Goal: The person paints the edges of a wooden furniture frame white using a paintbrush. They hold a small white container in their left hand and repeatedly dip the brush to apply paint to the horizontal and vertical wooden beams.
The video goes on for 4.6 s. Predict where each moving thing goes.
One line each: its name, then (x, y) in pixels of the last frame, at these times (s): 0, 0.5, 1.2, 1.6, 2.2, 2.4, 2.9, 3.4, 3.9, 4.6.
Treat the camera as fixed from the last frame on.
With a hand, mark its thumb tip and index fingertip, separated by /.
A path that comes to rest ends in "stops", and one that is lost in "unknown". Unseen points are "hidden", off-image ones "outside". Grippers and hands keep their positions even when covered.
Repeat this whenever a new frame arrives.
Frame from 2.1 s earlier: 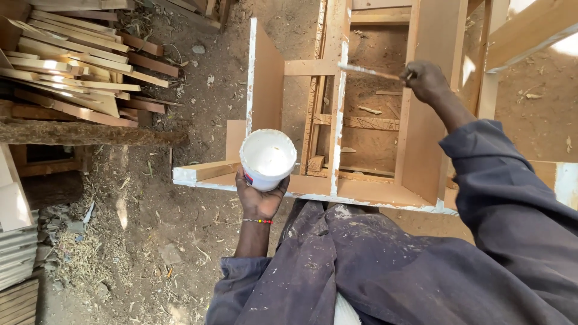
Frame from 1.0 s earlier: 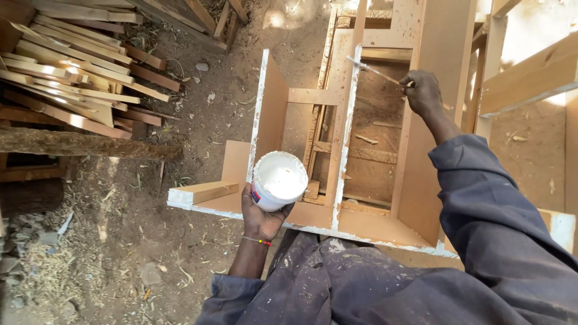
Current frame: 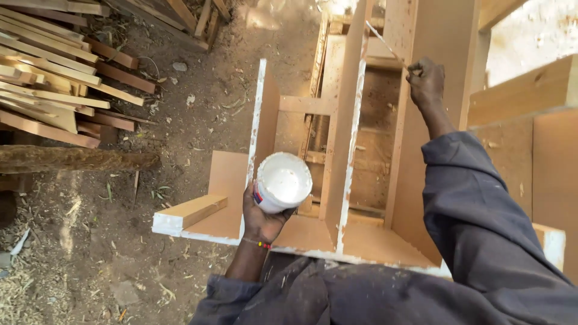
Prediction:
small white plastic tub: (283, 182) (303, 183) (296, 188) (293, 185) (293, 183) (293, 182) (294, 178) (298, 181) (310, 185) (318, 196)
flat wooden applicator stick with white tip: (400, 60) (406, 53) (401, 36) (409, 19) (399, 0) (396, 0) (413, 7) (410, 12) (404, 31) (385, 72)
left hand: (252, 182)/(273, 174) (274, 184)/(291, 175) (267, 191)/(284, 181) (265, 190)/(281, 182) (264, 187)/(281, 179) (263, 185)/(281, 178) (264, 181)/(282, 173) (268, 180)/(288, 171) (279, 185)/(296, 175) (286, 192)/(308, 189)
right hand: (410, 75)/(409, 72) (416, 62)/(410, 61) (413, 39)/(405, 41) (420, 32)/(410, 31) (412, 15)/(404, 13) (411, 20)/(405, 12) (423, 18)/(416, 7) (424, 27)/(412, 18) (413, 50)/(404, 45) (387, 82)/(390, 77)

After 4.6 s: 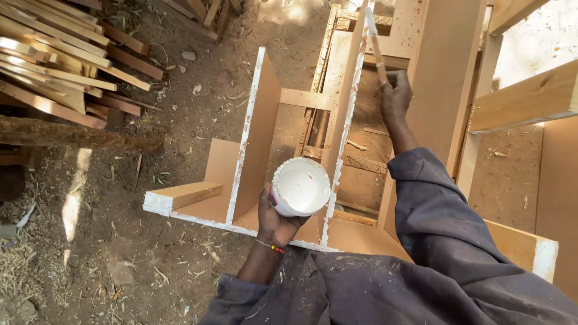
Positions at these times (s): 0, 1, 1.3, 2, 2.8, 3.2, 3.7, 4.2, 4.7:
small white plastic tub: (300, 187) (298, 198) (296, 198) (295, 204) (286, 211) (306, 231) (319, 242) (326, 236) (281, 216)
flat wooden applicator stick with white tip: (381, 70) (393, 87) (395, 96) (365, 149) (364, 231) (380, 312) outside (388, 319) (388, 225)
left hand: (267, 181)/(291, 180) (265, 193)/(290, 190) (264, 195)/(289, 191) (263, 206)/(288, 199) (255, 214)/(281, 203) (279, 231)/(302, 210) (299, 229)/(320, 213) (300, 240)/(327, 210) (254, 226)/(280, 208)
right hand: (382, 81)/(386, 75) (399, 91)/(398, 87) (399, 102)/(400, 97) (368, 162)/(368, 157) (378, 248)/(379, 240) outside outside outside (400, 247)/(401, 234)

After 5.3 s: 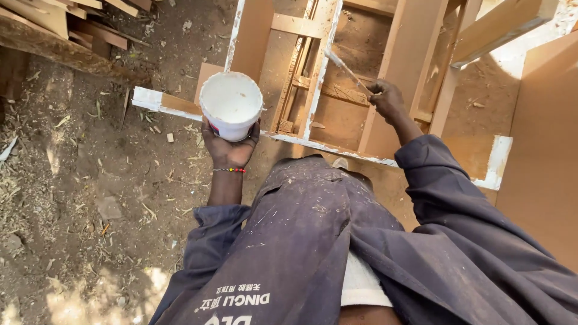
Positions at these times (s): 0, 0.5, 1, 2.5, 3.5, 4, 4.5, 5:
small white plastic tub: (231, 105) (250, 90) (256, 93) (255, 103) (311, 90) (311, 100) (305, 105) (311, 104)
flat wooden applicator stick with white tip: (359, 82) (359, 99) (358, 125) (362, 112) (396, 192) (395, 172) (403, 160) (417, 148)
left hand: (203, 113)/(230, 106) (220, 96)/(247, 92) (226, 97)/(252, 96) (228, 105)/(254, 104) (289, 82)/(309, 89) (283, 88)/(307, 95) (276, 94)/(301, 101) (284, 96)/(309, 101)
right hand: (367, 95)/(368, 85) (370, 113)/(368, 104) (373, 135)/(369, 129) (374, 125)/(373, 117) (395, 209)/(397, 207) (388, 184)/(392, 182) (399, 176)/(404, 173) (408, 161)/(414, 157)

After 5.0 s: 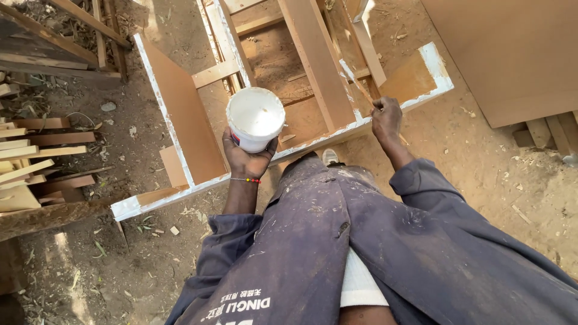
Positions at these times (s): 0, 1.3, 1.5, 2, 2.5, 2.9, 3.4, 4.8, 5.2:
small white plastic tub: (255, 118) (317, 74) (320, 71) (318, 72) (306, 89) (298, 91) (299, 86) (287, 86) (290, 91)
flat wooden applicator stick with white tip: (368, 97) (387, 83) (392, 95) (390, 126) (383, 135) (381, 127) (378, 112) (353, 43) (351, 38)
left hand: (228, 127)/(252, 118) (288, 78)/(308, 81) (292, 77)/(314, 78) (290, 76)/(314, 76) (280, 93)/(304, 91) (271, 96)/(295, 92) (272, 90)/(295, 86) (262, 96)/(280, 90) (264, 102)/(283, 94)
right hand: (370, 112)/(372, 106) (416, 88)/(408, 88) (410, 105)/(403, 100) (400, 140)/(401, 132) (389, 148)/(392, 141) (385, 138)/(389, 133) (382, 119)/(383, 114) (363, 54)/(362, 52) (362, 47)/(359, 47)

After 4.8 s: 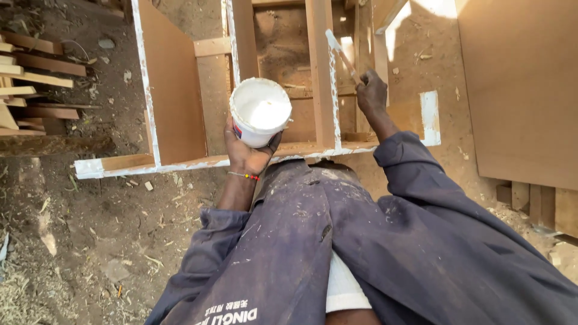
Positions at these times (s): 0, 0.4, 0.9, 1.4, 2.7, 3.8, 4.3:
small white plastic tub: (260, 111) (263, 114) (268, 114) (269, 112) (288, 112) (322, 143) (378, 139)
flat wooden applicator stick with white tip: (353, 72) (353, 66) (354, 51) (356, 27) (367, 95) (436, 175) (468, 158)
left hand: (229, 117)/(254, 111) (232, 121)/(257, 114) (236, 121)/(262, 116) (239, 119)/(259, 113) (256, 115)/(279, 111) (295, 141)/(318, 140) (357, 144)/(372, 138)
right hand: (359, 87)/(360, 84) (361, 79)/(359, 77) (361, 65)/(360, 62) (368, 40)/(365, 39) (381, 98)/(377, 95) (436, 188)/(439, 184) (471, 167)/(472, 169)

